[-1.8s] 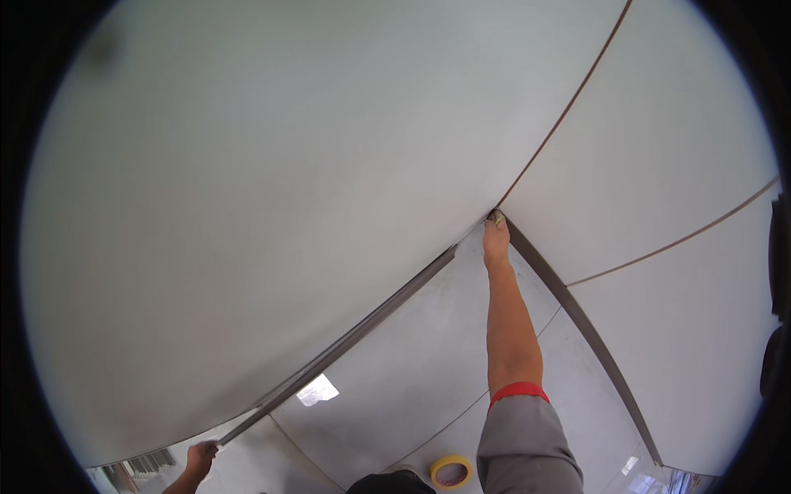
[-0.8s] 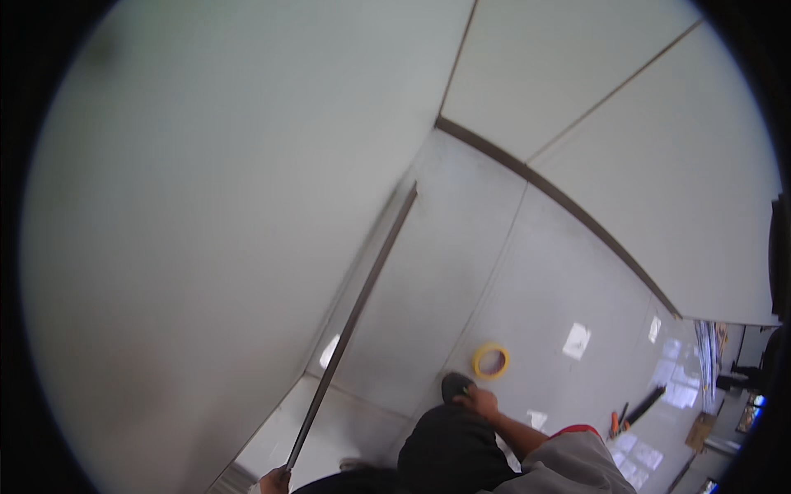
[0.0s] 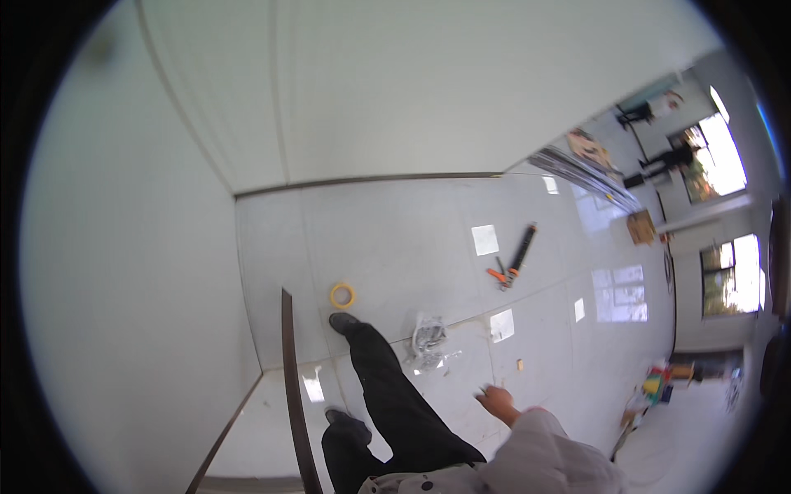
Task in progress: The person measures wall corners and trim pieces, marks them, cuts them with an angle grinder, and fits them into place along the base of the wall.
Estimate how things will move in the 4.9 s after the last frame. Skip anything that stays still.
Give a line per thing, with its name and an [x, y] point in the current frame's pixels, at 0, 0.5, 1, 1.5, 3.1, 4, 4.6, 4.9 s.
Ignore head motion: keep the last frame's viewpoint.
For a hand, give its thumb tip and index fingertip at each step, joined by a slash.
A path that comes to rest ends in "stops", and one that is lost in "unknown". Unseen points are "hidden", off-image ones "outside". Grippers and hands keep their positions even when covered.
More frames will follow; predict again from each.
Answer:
long brown baseboard trim piece: [295, 401] [431, 374] [586, 317] [587, 279] [658, 166] [648, 151] [622, 141] [618, 136]
small yellow-green pencil: [482, 390] [503, 446] [582, 333] hidden [662, 171] [649, 152] [638, 141] [633, 136]
left hand: outside [365, 470]/[357, 476] [568, 297]/[547, 305] [617, 204]/[609, 205] [647, 169]/[646, 168] [633, 138]/[628, 137] [570, 93]/[565, 92] [587, 87]/[583, 87]
right hand: [472, 398]/[483, 399] [498, 444]/[497, 451] [578, 337]/[579, 314] [595, 297]/[594, 305] [660, 167]/[661, 173] [648, 149]/[649, 154] [625, 141]/[624, 145] [620, 138]/[619, 141]

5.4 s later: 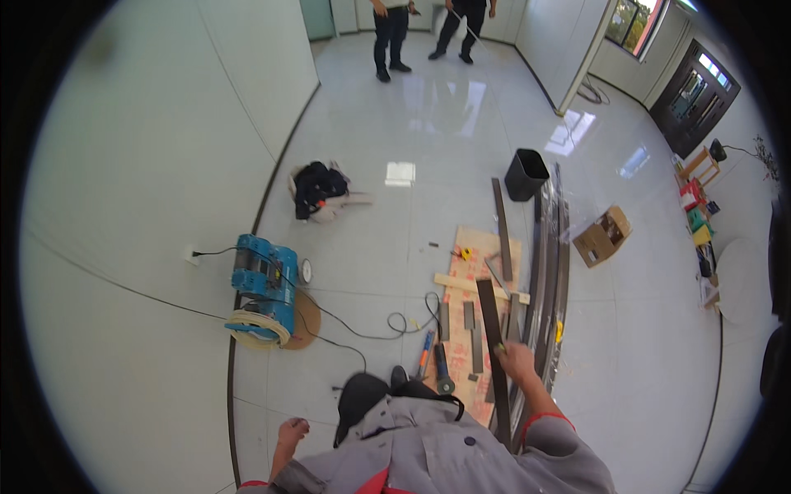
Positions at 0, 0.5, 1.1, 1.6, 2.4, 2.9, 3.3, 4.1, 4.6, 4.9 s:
long brown baseboard trim piece: [498, 361] [489, 264] [488, 199] [466, 228] [472, 256] [471, 255] [477, 256] stops
steel try square: [494, 274] [494, 274] [494, 274] [494, 274] [494, 274] [494, 274] [494, 274] [490, 283] [486, 292] [485, 296]
small yellow-green pencil: [501, 348] [501, 259] [491, 241] [436, 265] [448, 283] [464, 312] [470, 313] [464, 310] [468, 325] [471, 311]
left hand: [306, 424]/[308, 425] [280, 289]/[280, 294] [451, 186]/[479, 173] [456, 219]/[473, 222] [467, 238]/[481, 244] [468, 235]/[481, 242] [475, 242]/[486, 246] [472, 265]/[477, 269] [463, 283]/[468, 285] [462, 284]/[468, 287]
right hand: [496, 353]/[504, 356] [494, 254]/[502, 266] [511, 240]/[503, 242] [440, 258]/[435, 260] [446, 285]/[449, 284] [466, 306]/[461, 306] [471, 306]/[467, 306] [464, 307]/[470, 310] [467, 320]/[469, 324] [471, 306]/[466, 310]

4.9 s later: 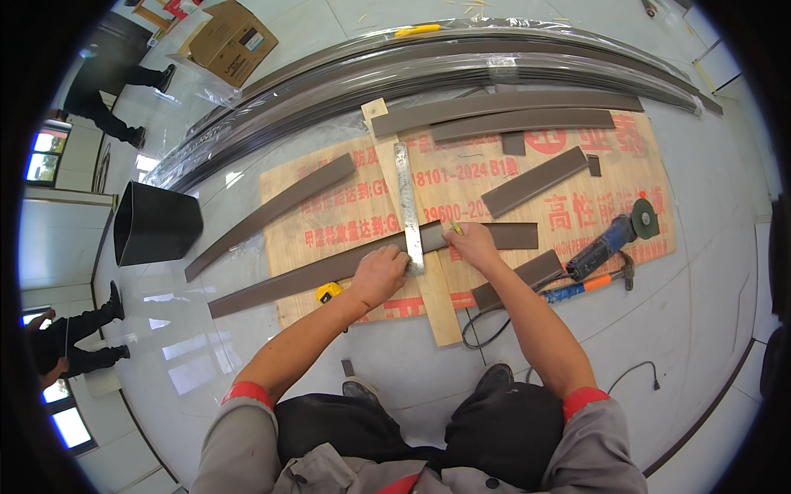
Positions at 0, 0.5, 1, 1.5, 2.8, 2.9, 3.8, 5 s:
small yellow-green pencil: [457, 228] [456, 228] [456, 230] [454, 228] [455, 228] [455, 227] [470, 229] [449, 248]
left hand: [404, 278]/[405, 262] [421, 269]/[421, 256] [424, 270]/[426, 255] [422, 270]/[430, 248] [424, 269]/[432, 246] stops
right hand: [446, 233]/[457, 241] [441, 231]/[448, 244] [442, 233]/[451, 244] [439, 231]/[449, 244] [441, 231]/[447, 242] [441, 231]/[448, 242] [467, 225]/[463, 224] [443, 248]/[443, 238]

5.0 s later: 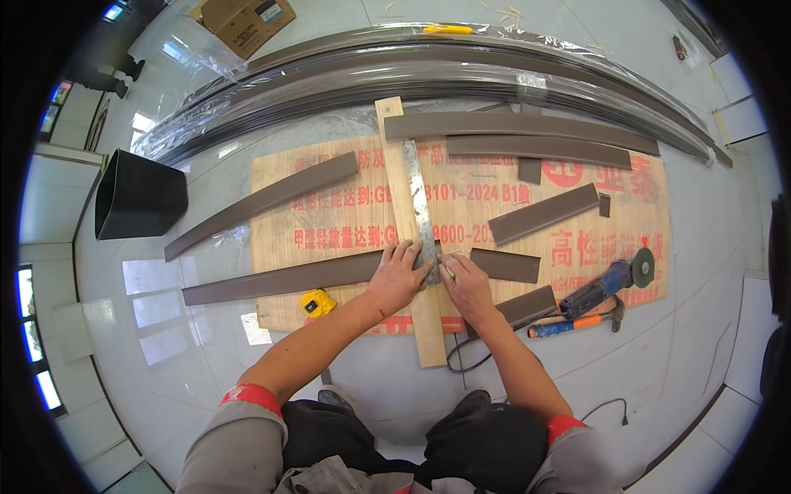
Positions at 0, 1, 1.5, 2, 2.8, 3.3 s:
steel try square: [421, 212] [424, 211] [404, 205] [373, 202] stops
small yellow-green pencil: [447, 270] [465, 327] hidden hidden hidden hidden
left hand: [419, 287]/[432, 261] [421, 286]/[430, 260] [367, 262]/[373, 251] [350, 288]/[353, 273] [354, 339]/[359, 318] [350, 376]/[357, 349]
right hand: [441, 269]/[443, 259] [451, 330]/[456, 326] outside outside outside outside

